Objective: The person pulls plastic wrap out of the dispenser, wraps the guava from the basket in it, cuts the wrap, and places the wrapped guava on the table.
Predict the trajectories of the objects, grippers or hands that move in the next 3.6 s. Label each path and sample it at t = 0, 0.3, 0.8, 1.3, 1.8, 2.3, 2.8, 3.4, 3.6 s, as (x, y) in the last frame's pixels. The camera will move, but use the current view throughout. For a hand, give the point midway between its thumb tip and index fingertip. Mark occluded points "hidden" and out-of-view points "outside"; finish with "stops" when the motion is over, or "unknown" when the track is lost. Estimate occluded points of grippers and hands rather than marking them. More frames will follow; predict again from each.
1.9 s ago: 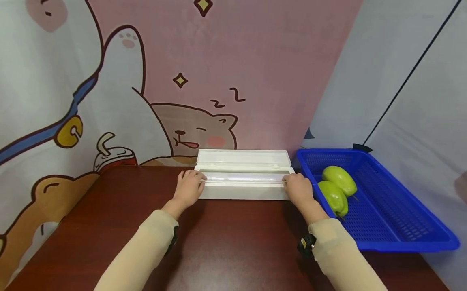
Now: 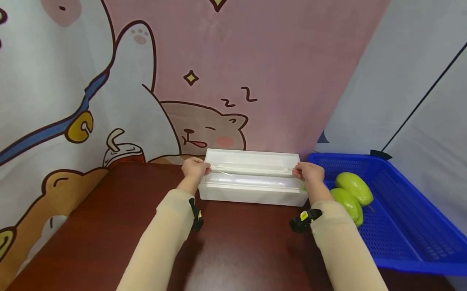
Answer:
clear plastic wrap sheet: (252, 174) (253, 171) (254, 166) (255, 160) (256, 154) (257, 147) (259, 139) (262, 133) (263, 136)
left hand: (212, 165) (207, 158) (204, 147) (198, 135) (195, 124) (190, 110) (185, 95) (201, 86) (208, 109)
right hand: (304, 164) (307, 157) (317, 147) (325, 135) (333, 123) (340, 109) (351, 92) (353, 86) (350, 91)

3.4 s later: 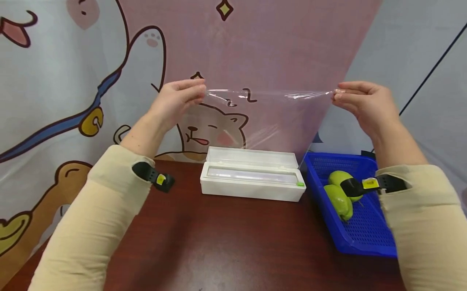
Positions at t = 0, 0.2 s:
left hand: (210, 86) (216, 106)

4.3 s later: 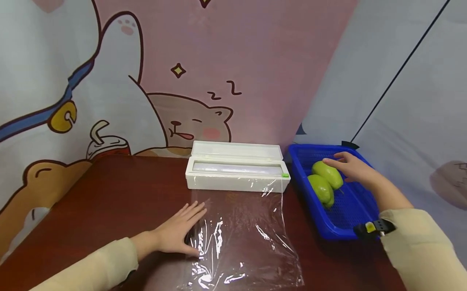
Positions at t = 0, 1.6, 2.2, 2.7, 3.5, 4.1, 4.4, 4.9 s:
green guava: (320, 189) (322, 191) (328, 177) (320, 172) (304, 161) (266, 182) (248, 200) (234, 222)
right hand: (336, 159) (329, 191) (339, 175) unknown

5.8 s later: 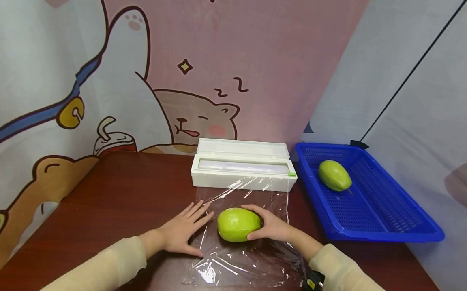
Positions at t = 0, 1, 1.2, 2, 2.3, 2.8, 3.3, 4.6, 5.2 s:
clear plastic wrap sheet: (246, 242) (246, 242) (246, 242) (245, 236) (244, 232) (244, 230) (243, 221) (241, 214) (242, 211)
left hand: (214, 234) (201, 262) (197, 276) (197, 267) (192, 261) (192, 252) (189, 242) (191, 215) (196, 215)
right hand: (248, 221) (297, 247) (303, 268) (308, 281) (310, 282) (310, 267) (307, 247) (297, 220) (295, 213)

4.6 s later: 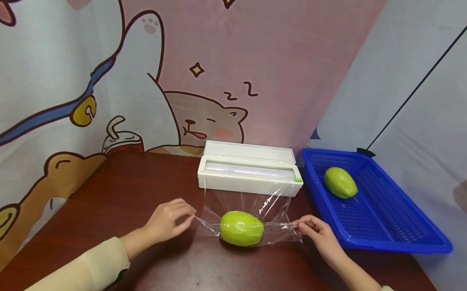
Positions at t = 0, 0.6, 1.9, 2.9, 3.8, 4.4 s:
clear plastic wrap sheet: (249, 217) (249, 214) (249, 214) (249, 210) (247, 207) (246, 204)
green guava: (242, 229) (242, 229) (242, 229) (243, 225) (240, 219) (241, 216)
left hand: (198, 216) (202, 216) (227, 210) (239, 217) (239, 226) (240, 218)
right hand: (303, 225) (302, 218) (296, 220) (271, 224) (252, 224) (256, 225)

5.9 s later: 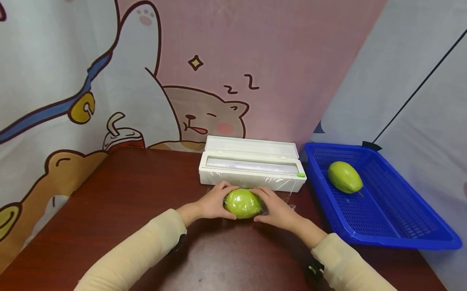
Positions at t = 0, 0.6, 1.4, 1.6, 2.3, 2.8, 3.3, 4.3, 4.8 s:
green guava: (243, 203) (242, 196) (242, 195) (242, 194) (242, 192) stops
left hand: (243, 203) (239, 195) (238, 195) (238, 196) (240, 194) (238, 191) stops
right hand: (256, 205) (256, 198) (256, 196) (256, 197) (258, 193) (257, 194) (258, 193) stops

